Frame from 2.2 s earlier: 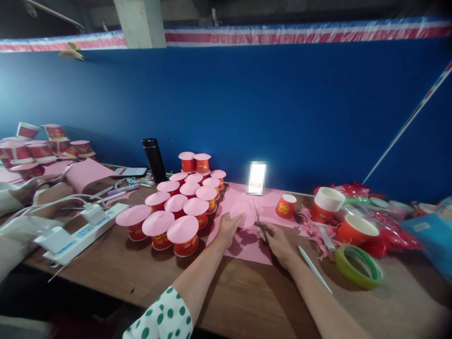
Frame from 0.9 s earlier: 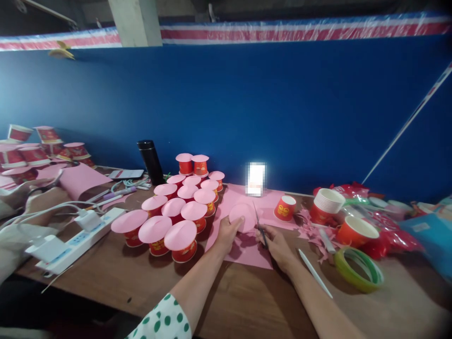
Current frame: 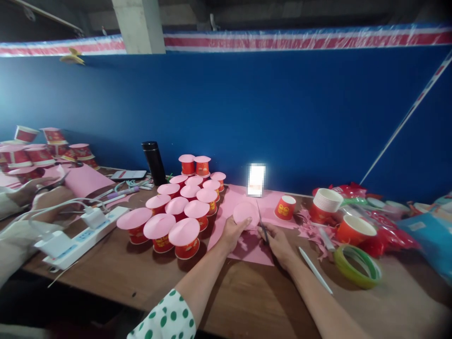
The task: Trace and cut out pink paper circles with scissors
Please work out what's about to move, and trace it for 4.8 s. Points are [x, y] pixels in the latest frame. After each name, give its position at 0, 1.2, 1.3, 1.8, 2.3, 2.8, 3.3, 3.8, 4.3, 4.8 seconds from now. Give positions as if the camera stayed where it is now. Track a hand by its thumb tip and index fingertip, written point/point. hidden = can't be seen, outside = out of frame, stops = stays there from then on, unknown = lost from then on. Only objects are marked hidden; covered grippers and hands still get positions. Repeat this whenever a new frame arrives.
left hand: [251, 219]/[252, 215] [251, 219]/[252, 222] [251, 220]/[252, 222] [251, 220]/[251, 221] [250, 219]/[251, 223] [250, 219]/[250, 225] [251, 218]/[250, 224] stops

